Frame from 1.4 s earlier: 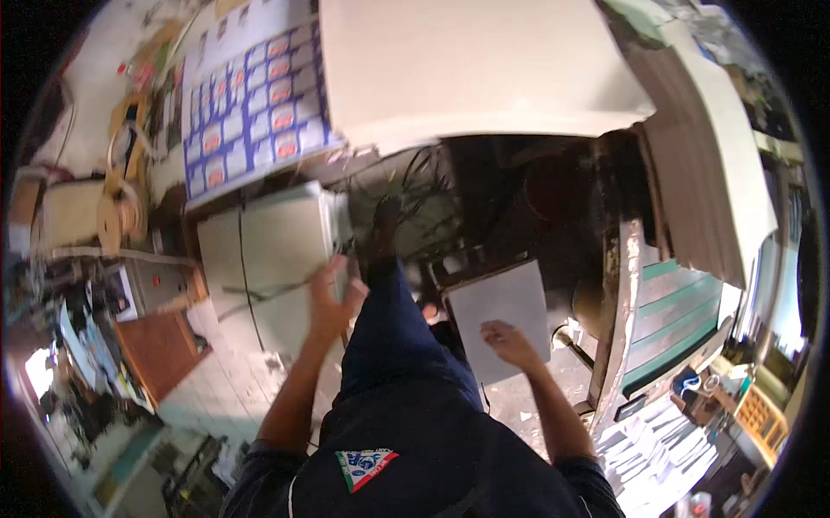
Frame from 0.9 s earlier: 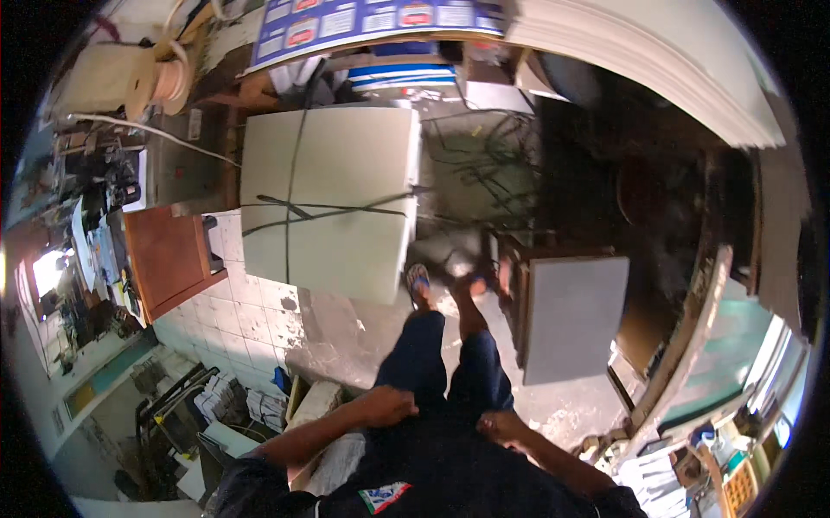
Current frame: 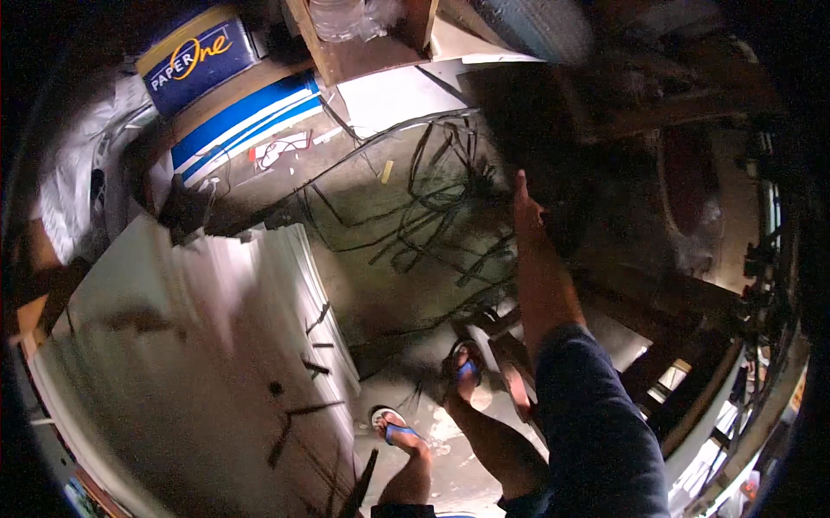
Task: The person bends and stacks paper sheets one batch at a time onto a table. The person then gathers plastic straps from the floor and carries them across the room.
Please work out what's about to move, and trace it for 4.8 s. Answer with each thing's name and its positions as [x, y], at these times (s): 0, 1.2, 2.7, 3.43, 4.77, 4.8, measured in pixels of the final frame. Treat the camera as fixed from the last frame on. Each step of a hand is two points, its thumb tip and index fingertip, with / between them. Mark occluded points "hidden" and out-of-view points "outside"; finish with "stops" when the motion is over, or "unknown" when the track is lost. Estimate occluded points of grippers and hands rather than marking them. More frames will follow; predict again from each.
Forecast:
bunch of black plastic straps: [438, 207] outside [278, 448] [224, 484] outside outside
left hand: outside outside [173, 486]/[156, 476] [233, 508]/[217, 496] outside outside
right hand: [516, 185]/[539, 190] outside [387, 184]/[396, 188] [397, 461]/[405, 448] outside outside

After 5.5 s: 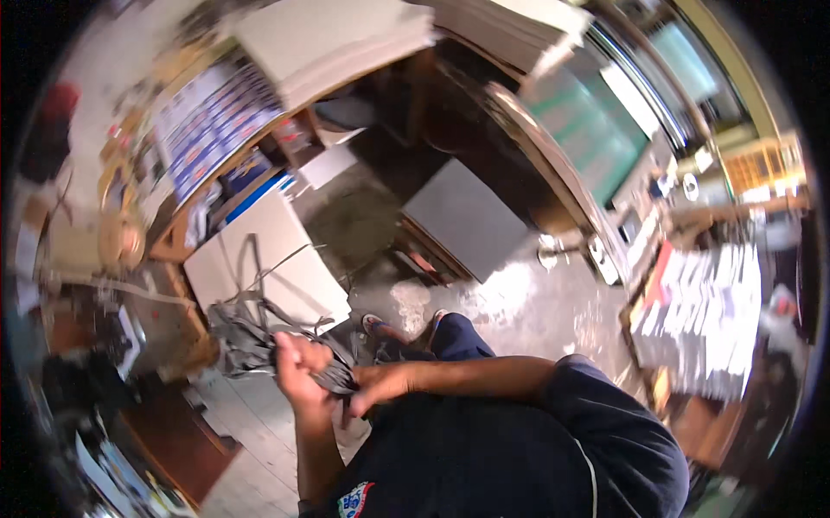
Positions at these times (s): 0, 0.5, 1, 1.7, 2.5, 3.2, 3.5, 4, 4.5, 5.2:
bunch of black plastic straps: [275, 347] [518, 319] [640, 357] [605, 301] [619, 363] [674, 343] [689, 275] [702, 264] [695, 221] [705, 185]
left hand: [273, 336]/[294, 360] [484, 327]/[490, 356] [628, 392]/[643, 350] [617, 272]/[619, 257] [611, 348]/[607, 345] [653, 331]/[652, 331] [681, 266]/[678, 264] [689, 258]/[687, 256] [697, 227]/[695, 226] [711, 193]/[705, 186]
right hand: [348, 408]/[336, 409] [549, 344]/[550, 334] [652, 374]/[653, 366] [589, 362]/[584, 355] [644, 375]/[635, 385] [697, 326]/[692, 329] [698, 297]/[693, 300] [718, 268]/[715, 275] [697, 230]/[694, 233] [704, 184]/[700, 187]

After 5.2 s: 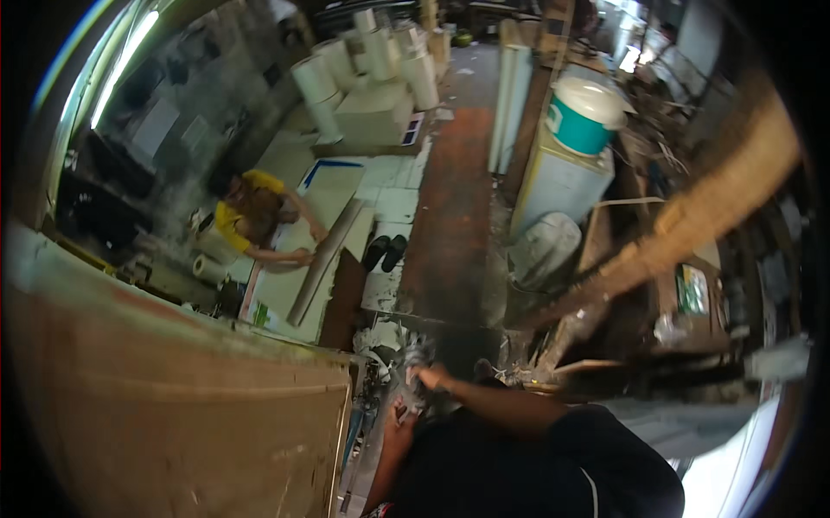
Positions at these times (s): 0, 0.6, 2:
bunch of black plastic straps: [414, 369] [402, 220] [462, 74]
left hand: [415, 411]/[397, 397] [394, 208]/[383, 212] [386, 86]/[374, 88]
right hand: [406, 373]/[413, 375] [409, 236]/[413, 244] [464, 68]/[464, 73]

